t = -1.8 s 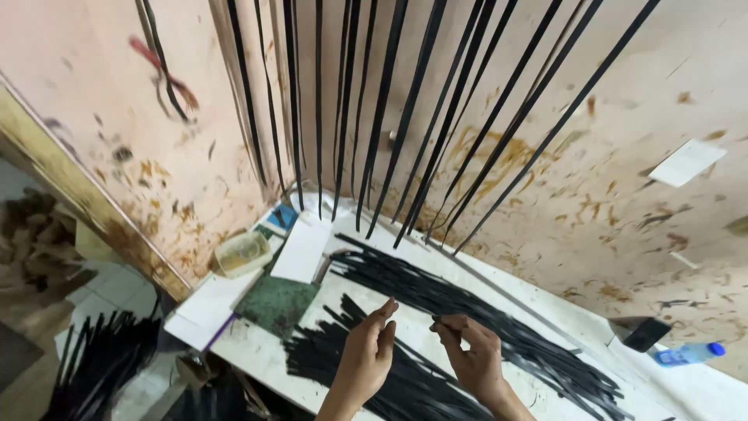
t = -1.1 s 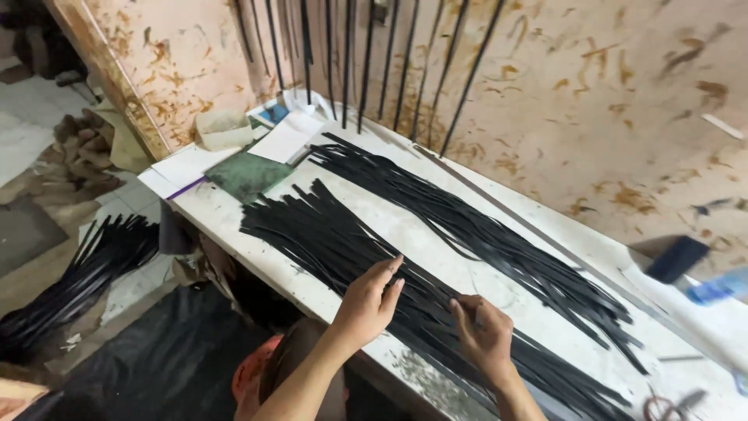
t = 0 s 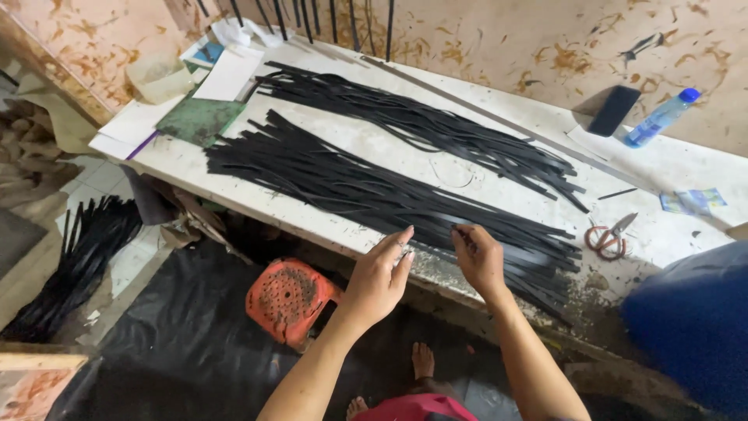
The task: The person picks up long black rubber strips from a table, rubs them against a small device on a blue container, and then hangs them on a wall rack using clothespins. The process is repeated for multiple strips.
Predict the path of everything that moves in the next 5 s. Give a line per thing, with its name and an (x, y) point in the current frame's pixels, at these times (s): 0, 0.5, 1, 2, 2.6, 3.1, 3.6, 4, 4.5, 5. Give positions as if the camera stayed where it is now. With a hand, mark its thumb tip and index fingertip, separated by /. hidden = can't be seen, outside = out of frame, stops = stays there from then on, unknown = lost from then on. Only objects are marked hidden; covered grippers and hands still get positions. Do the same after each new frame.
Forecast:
long black rubber strip: hidden hidden hidden (628, 171) (622, 182) (600, 174) (616, 158) (538, 124) (555, 154) (551, 143)
left hand: (412, 254)/(414, 226) (487, 187)/(486, 165) (490, 170)/(486, 149) (621, 164)/(635, 151) (597, 160)/(607, 162) (579, 167)/(604, 156) (591, 135)/(621, 122) (537, 130)/(553, 111) (537, 143)/(551, 132) (525, 136)/(532, 155)
right hand: (453, 234)/(456, 233) (445, 222)/(443, 214) (456, 207)/(453, 207) (638, 189)/(653, 183) (639, 205)/(652, 202) (635, 199)/(639, 198) (580, 192)/(553, 184) (583, 203)/(580, 199) (609, 208)/(609, 204) (634, 212)/(645, 209)

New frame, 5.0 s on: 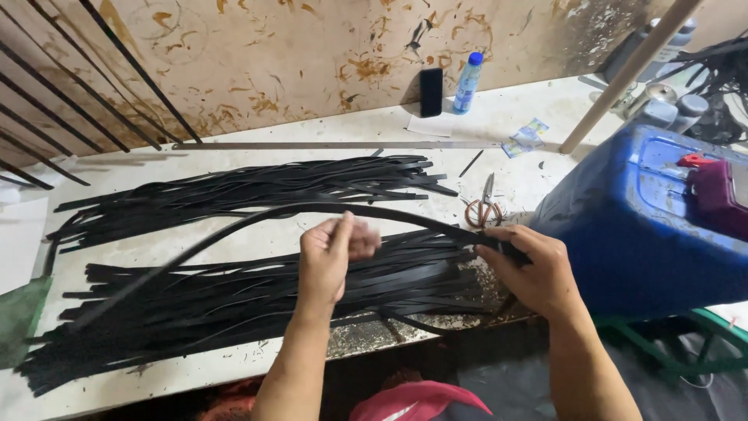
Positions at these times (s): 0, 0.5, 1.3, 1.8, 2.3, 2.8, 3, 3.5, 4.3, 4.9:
long black rubber strip: (374, 212) (428, 231) (508, 241) (634, 196) (713, 151) (736, 164) (738, 162) (731, 157) (721, 170) (722, 177)
left hand: (347, 214)/(365, 226) (381, 227)/(392, 221) (477, 230)/(477, 245) (589, 168)/(582, 187) (652, 120)/(642, 119) (718, 151)/(715, 152) (720, 147)/(718, 148) (714, 143)/(714, 145) (701, 155)/(708, 158) (699, 166)/(703, 169)
right hand: (479, 247)/(485, 239) (477, 252)/(481, 243) (546, 246)/(558, 270) (696, 224)/(711, 247) outside outside outside outside outside outside

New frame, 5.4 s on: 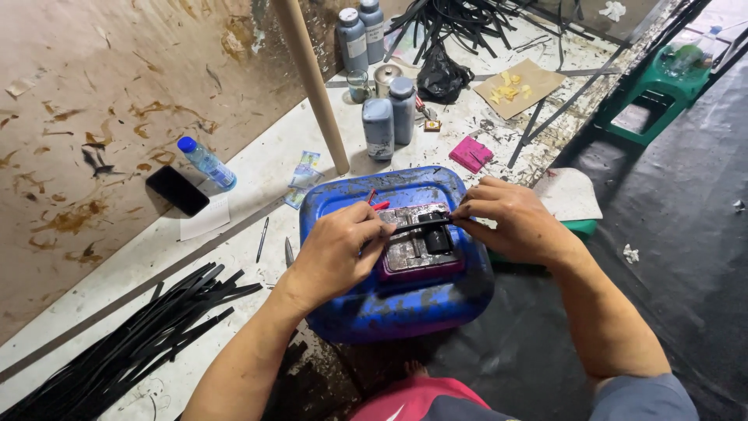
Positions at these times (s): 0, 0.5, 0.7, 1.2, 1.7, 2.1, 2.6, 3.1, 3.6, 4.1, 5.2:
long black rubber strip: (415, 226) (438, 218) (442, 216) (435, 220) (434, 220) (435, 219) (437, 218) (438, 220) (439, 220) (439, 221) (430, 219)
left hand: (386, 237)/(385, 240) (407, 229)/(406, 236) (412, 229)/(411, 235) (416, 227)/(417, 234) (419, 227)/(428, 226) stops
right hand: (455, 221)/(461, 223) (479, 217)/(482, 216) (483, 216)/(485, 215) (446, 218)/(454, 217) (442, 217)/(450, 219) (449, 218)/(454, 220) (454, 216)/(454, 216) (455, 221)/(455, 221) (460, 217)/(460, 217) (454, 222)/(456, 222) (438, 218)/(441, 224)

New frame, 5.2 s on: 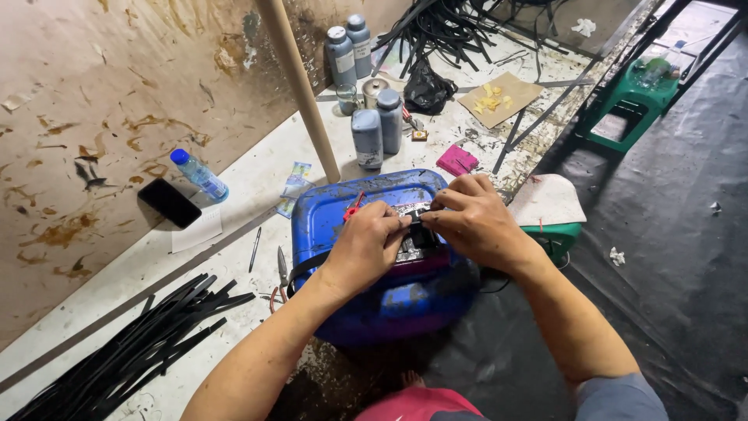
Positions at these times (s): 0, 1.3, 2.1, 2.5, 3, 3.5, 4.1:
long black rubber strip: (417, 221) (432, 224) (435, 224) (423, 224) (424, 225) (427, 225) (434, 224)
right hand: (425, 219)/(427, 225) (450, 221)/(456, 223) (452, 221)/(462, 223) (433, 225)/(441, 229) (435, 225)/(442, 228) (441, 222)/(449, 227) (452, 224)/(460, 227)

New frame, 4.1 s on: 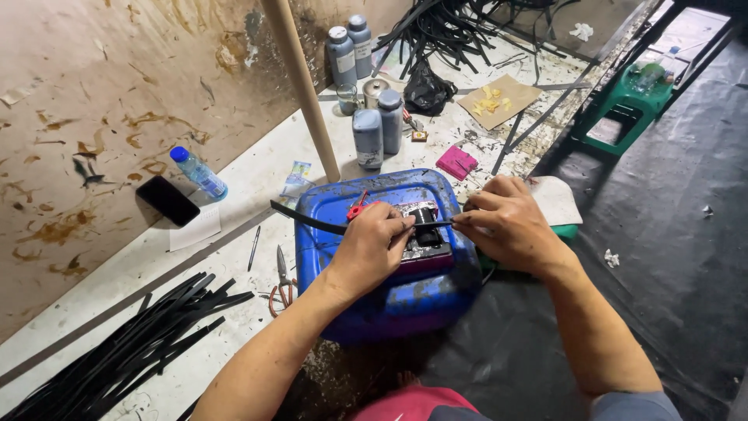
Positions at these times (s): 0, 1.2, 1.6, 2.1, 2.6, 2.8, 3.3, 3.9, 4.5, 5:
long black rubber strip: (437, 223) (422, 224) (421, 224) (420, 224) (421, 224) (433, 222) (421, 223) (436, 225) (465, 222) (479, 223)
left hand: (410, 230)/(416, 226) (412, 229)/(415, 224) (411, 229)/(416, 224) (411, 228)/(414, 224) (412, 228)/(414, 225) (410, 227)/(413, 224) (411, 229)/(416, 224) (411, 225)/(417, 226) (442, 220)/(446, 206) (455, 223)/(461, 202)
right hand: (456, 224)/(463, 226) (433, 223)/(439, 228) (430, 221)/(438, 227) (428, 223)/(437, 227) (431, 219)/(440, 226) (450, 219)/(458, 223) (429, 223)/(436, 227) (453, 220)/(458, 225) (483, 218)/(489, 223) (499, 222)/(503, 225)

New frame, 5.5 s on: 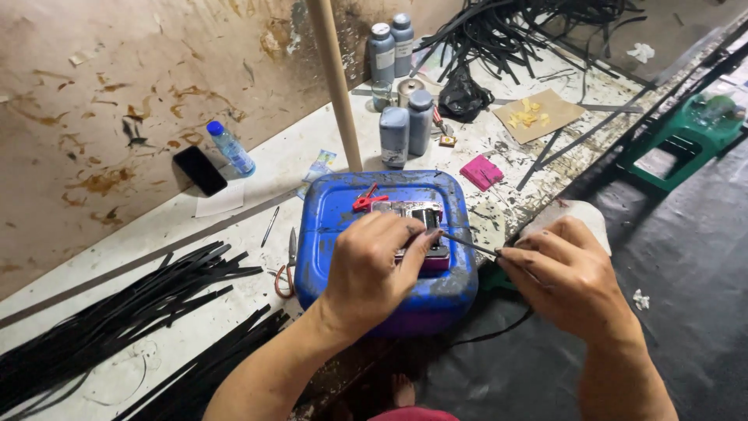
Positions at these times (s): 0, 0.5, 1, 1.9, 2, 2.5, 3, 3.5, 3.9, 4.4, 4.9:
long black rubber strip: (479, 248) (386, 362) outside outside outside outside outside outside outside hidden hidden
left hand: (436, 236)/(424, 236) (347, 350)/(345, 364) outside outside outside unknown
right hand: (504, 258)/(504, 257) (408, 370)/(408, 370) outside outside outside outside outside outside outside outside unknown

